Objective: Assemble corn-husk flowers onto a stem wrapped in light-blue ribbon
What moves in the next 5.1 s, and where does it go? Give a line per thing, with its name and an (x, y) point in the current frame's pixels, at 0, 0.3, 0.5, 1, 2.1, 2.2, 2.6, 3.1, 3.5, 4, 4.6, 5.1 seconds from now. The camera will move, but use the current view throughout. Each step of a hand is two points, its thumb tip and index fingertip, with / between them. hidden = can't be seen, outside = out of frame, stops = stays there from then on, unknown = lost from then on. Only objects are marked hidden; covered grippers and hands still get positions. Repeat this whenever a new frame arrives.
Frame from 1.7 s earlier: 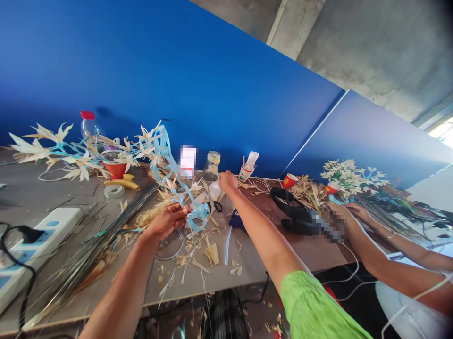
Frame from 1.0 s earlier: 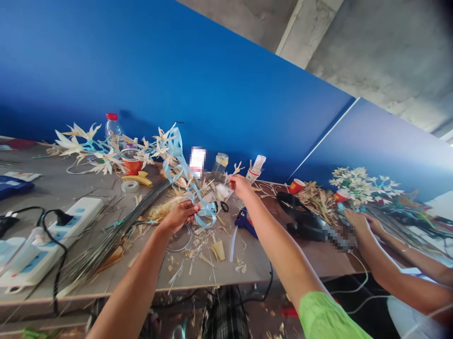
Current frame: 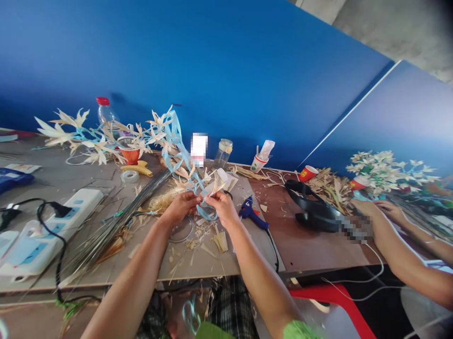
small corn-husk flower: (206, 178) (209, 180) (210, 180) (210, 180) (209, 179) (208, 180) (208, 181) (208, 181) (208, 183) (210, 186) stops
blue hot glue gun: (251, 212) (251, 212) (251, 212) (251, 212) (251, 212) (251, 212) (248, 210) (266, 199) (239, 209) (230, 212) stops
right hand: (205, 199)/(207, 199) (206, 200)/(208, 200) (207, 200)/(208, 200) (206, 200)/(207, 201) (238, 189)/(240, 184) (245, 197)/(247, 193) (248, 220)/(250, 214) (263, 202)/(261, 196) (230, 211)/(224, 213) (219, 216)/(220, 215) (217, 218)/(221, 222) (217, 218)/(222, 222)

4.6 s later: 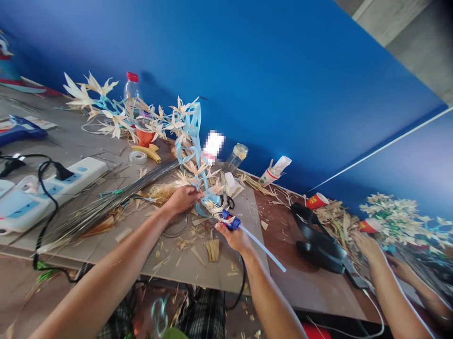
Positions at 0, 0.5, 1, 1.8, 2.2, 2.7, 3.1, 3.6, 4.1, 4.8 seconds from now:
small corn-husk flower: (217, 188) (216, 190) (215, 190) (219, 201) (216, 193) (216, 194) (217, 196) (217, 201) stops

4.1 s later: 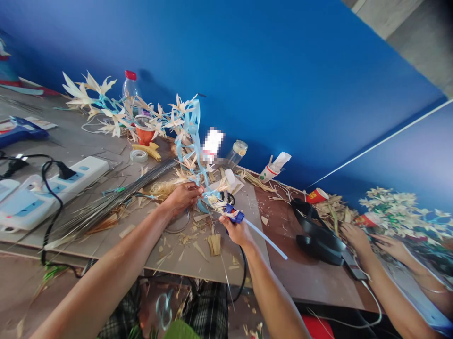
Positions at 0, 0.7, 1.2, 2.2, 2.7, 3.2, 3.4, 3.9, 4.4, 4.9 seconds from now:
small corn-husk flower: (217, 198) (218, 198) (216, 198) (217, 197) (217, 198) (214, 189) (214, 188) (214, 185) (233, 185) (236, 183)
blue hot glue gun: (236, 217) (237, 216) (235, 216) (232, 215) (235, 215) (252, 202) (245, 206) stops
right hand: (220, 215)/(222, 226) (220, 216)/(221, 224) (220, 216)/(222, 225) (217, 216)/(218, 222) (220, 215)/(220, 222) (242, 202)/(243, 204) (242, 212)/(250, 208) (208, 198)/(208, 191) (214, 194)/(209, 195) (218, 193)/(213, 198)

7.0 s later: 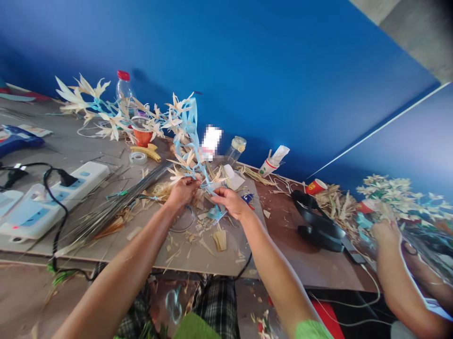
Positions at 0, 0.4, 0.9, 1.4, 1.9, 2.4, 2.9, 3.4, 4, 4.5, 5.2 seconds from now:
flower stem wrapped in light-blue ribbon: (197, 174) (195, 174) (196, 177) (204, 181) (198, 178) (201, 179) (197, 176) (197, 175) (198, 177) (200, 178) (202, 180)
small corn-husk flower: (216, 176) (215, 177) (213, 176) (220, 174) (224, 181) (227, 189) (214, 174) (217, 175) (218, 177) (220, 179) (222, 182)
left hand: (205, 182)/(200, 184) (203, 181)/(199, 184) (205, 186)/(203, 187) (209, 195)/(208, 196) (210, 189)/(207, 189) (213, 194)/(209, 196) (208, 186)/(205, 188) (207, 186)/(206, 188) (207, 186)/(206, 190) (207, 188)/(207, 190) (210, 189)/(210, 192)
right hand: (211, 199)/(211, 197) (238, 217)/(238, 217) (269, 195)/(260, 192) (247, 165)/(245, 165) (233, 178)/(229, 174) (214, 192)/(214, 188) (206, 191)/(207, 193) (212, 190)/(210, 182) (213, 191)/(215, 189) (209, 194)/(213, 192) (209, 194)/(214, 195)

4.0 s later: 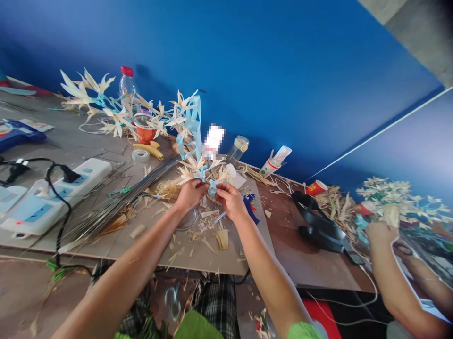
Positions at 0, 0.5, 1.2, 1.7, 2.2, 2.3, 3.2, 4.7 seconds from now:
flower stem wrapped in light-blue ribbon: (202, 175) (204, 177) (206, 179) (210, 178) (213, 177) (212, 177) (212, 179) (222, 181)
small corn-husk flower: (222, 176) (223, 178) (225, 181) (226, 176) (227, 177) (226, 178) (225, 180) (236, 167)

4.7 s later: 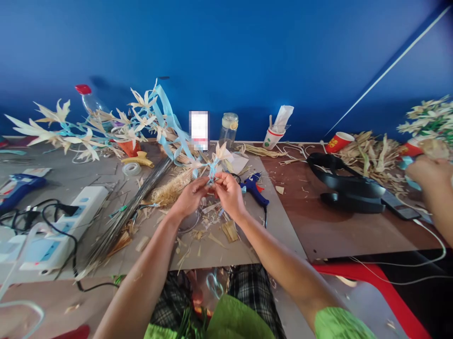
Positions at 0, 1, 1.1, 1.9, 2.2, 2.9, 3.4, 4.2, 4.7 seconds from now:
flower stem wrapped in light-blue ribbon: (211, 173) (214, 177) (216, 177) (222, 175) (220, 176) (213, 177) (210, 176) (204, 171) (191, 172)
small corn-husk flower: (222, 153) (224, 159) (227, 159) (233, 152) (231, 153) (224, 156) (222, 155) (213, 150) (202, 161)
left hand: (214, 188)/(216, 188) (213, 193)/(216, 197) (214, 194)/(218, 196) (221, 192)/(221, 187) (219, 188)/(220, 189) (217, 191)/(215, 191) (214, 185)/(210, 190) (209, 183)/(208, 182) (199, 178)/(193, 180)
right hand: (214, 184)/(216, 178) (212, 181)/(214, 184) (215, 179)/(217, 183) (219, 173)/(219, 178) (217, 176)/(221, 185) (213, 180)/(218, 189) (213, 179)/(215, 185) (213, 184)/(213, 178) (202, 195)/(200, 184)

